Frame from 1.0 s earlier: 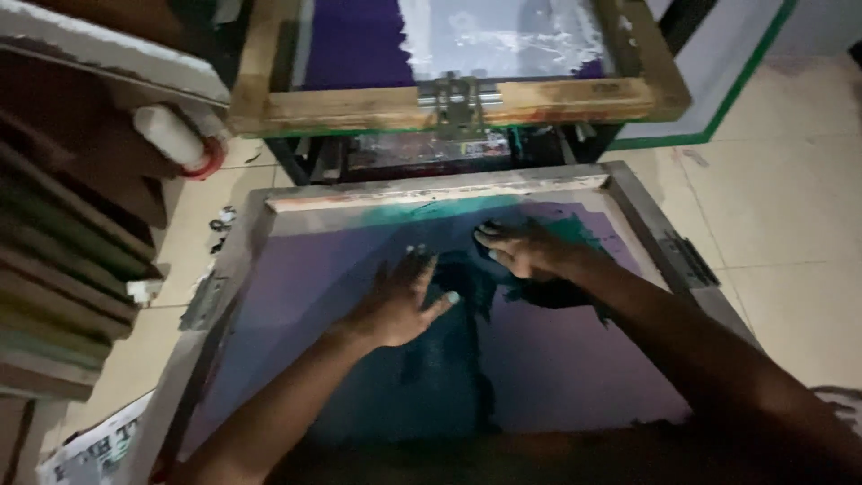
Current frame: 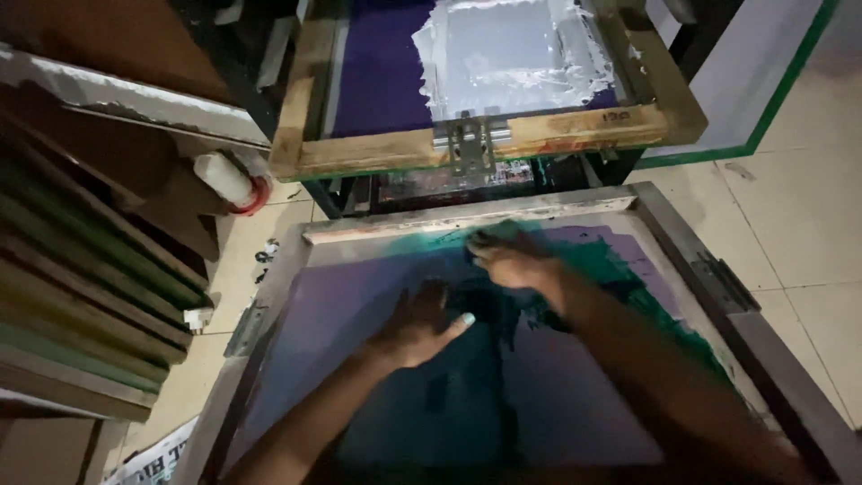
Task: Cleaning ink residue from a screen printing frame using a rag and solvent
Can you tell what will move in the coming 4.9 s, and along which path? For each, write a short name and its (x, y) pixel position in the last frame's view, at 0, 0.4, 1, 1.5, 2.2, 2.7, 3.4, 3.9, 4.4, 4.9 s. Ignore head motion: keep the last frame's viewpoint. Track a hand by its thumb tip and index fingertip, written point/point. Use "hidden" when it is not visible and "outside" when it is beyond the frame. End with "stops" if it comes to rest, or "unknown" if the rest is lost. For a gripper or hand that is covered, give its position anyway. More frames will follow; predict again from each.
dark ink-stained rag: (490, 240) (473, 251) (519, 246) (515, 259) (549, 223) (555, 219) (529, 270) (561, 208) (499, 302) (503, 296)
left hand: (474, 308)/(446, 285) (484, 318)/(458, 291) (484, 325)/(461, 287) (492, 328)/(480, 283) (486, 316)/(473, 280) (486, 321)/(471, 279) (486, 313)/(470, 275) (484, 311)/(468, 273) (503, 299)/(487, 292) (482, 290)/(477, 277)
right hand: (514, 230)/(499, 235) (507, 265)/(473, 252) (512, 267)/(505, 264) (517, 280)/(515, 279) (518, 265)/(525, 270) (540, 268)/(558, 279) (555, 296)/(561, 293) (557, 237)/(569, 248) (518, 279)/(516, 280) (516, 274)/(523, 291)

